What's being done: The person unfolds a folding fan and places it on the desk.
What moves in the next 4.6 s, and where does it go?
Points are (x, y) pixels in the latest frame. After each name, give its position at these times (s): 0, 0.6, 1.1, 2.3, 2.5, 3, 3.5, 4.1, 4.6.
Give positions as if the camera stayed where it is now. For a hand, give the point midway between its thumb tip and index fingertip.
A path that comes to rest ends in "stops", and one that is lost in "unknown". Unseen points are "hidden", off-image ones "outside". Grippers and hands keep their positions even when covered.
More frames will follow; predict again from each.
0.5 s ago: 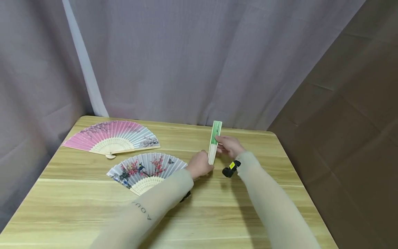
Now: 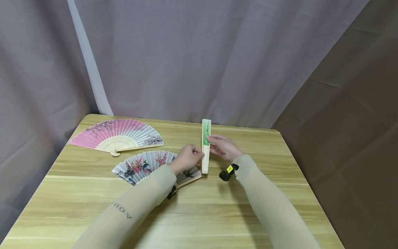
green folding fan: (206, 144) (203, 145) (203, 143) (201, 142) (201, 141) (200, 139) (200, 137) (199, 135) (198, 133)
left hand: (210, 155) (208, 153) (208, 152) (205, 150) (204, 149) (201, 147) (200, 146) (197, 146) (196, 146)

